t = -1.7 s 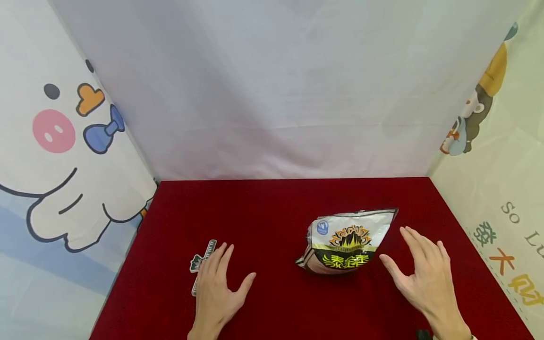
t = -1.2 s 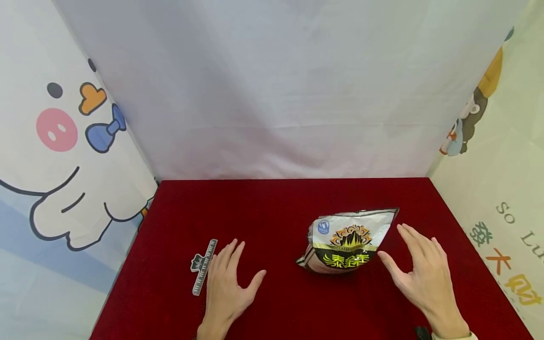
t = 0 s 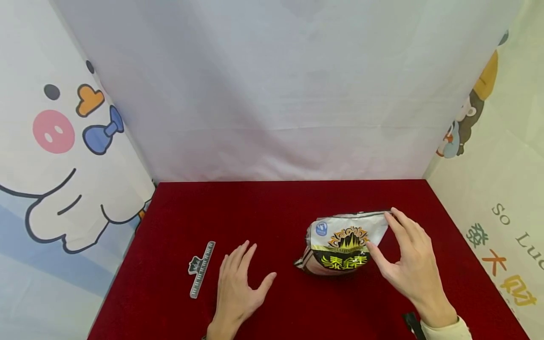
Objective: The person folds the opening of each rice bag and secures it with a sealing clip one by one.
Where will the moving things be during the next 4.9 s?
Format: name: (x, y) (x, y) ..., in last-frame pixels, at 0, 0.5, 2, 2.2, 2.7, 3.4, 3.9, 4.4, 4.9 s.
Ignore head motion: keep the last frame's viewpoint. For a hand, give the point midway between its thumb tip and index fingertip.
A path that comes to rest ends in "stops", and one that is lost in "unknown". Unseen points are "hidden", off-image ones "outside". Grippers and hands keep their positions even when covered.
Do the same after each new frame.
left hand: (262, 253) (264, 253) (278, 247) (282, 246) (290, 243) (297, 241) (301, 236) (305, 230) (310, 229)
right hand: (367, 224) (362, 224) (347, 219) (346, 219) (340, 217) (340, 214) (338, 215) (334, 216) (332, 216)

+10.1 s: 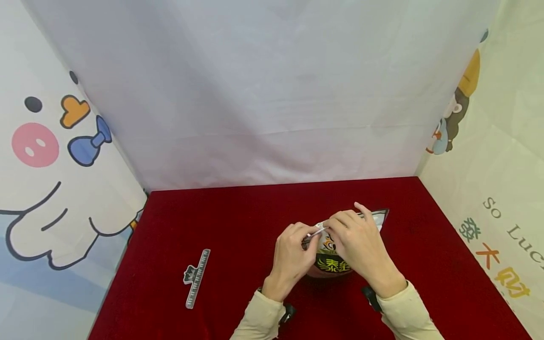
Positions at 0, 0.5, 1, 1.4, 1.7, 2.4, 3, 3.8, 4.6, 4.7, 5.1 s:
left hand: (314, 229) (313, 230) (310, 232) (309, 234) (310, 234) (307, 236) (307, 236) (304, 237) (309, 232) (309, 232) (313, 230)

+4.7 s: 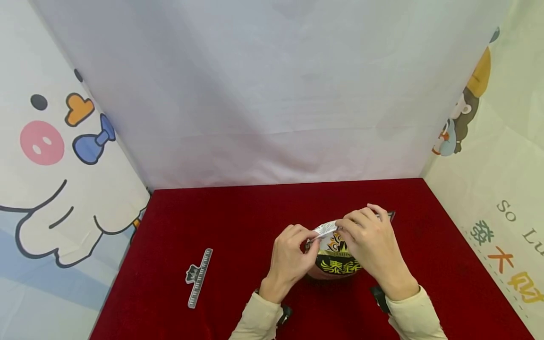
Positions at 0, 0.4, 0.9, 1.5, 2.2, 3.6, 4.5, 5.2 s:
left hand: (312, 234) (317, 232) (322, 228) (325, 226) (317, 233) (310, 237) (307, 239) (302, 243)
right hand: (333, 223) (332, 223) (332, 225) (333, 224) (334, 224) (321, 230) stops

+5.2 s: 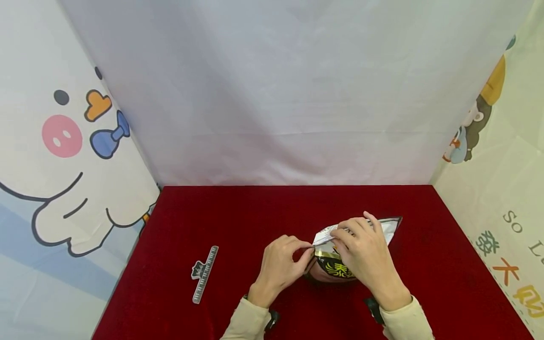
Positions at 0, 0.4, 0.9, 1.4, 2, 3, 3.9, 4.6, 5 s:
left hand: (306, 244) (304, 245) (301, 247) (300, 247) (296, 245) (293, 246) (291, 247) (288, 248) (286, 247)

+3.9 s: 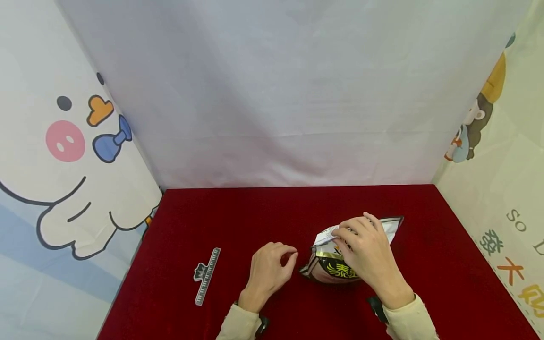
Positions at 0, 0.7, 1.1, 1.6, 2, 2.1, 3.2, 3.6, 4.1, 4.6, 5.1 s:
left hand: (292, 248) (289, 249) (287, 248) (285, 249) (283, 249) (283, 249) (278, 249) (277, 250) (275, 250) (273, 250) (271, 250)

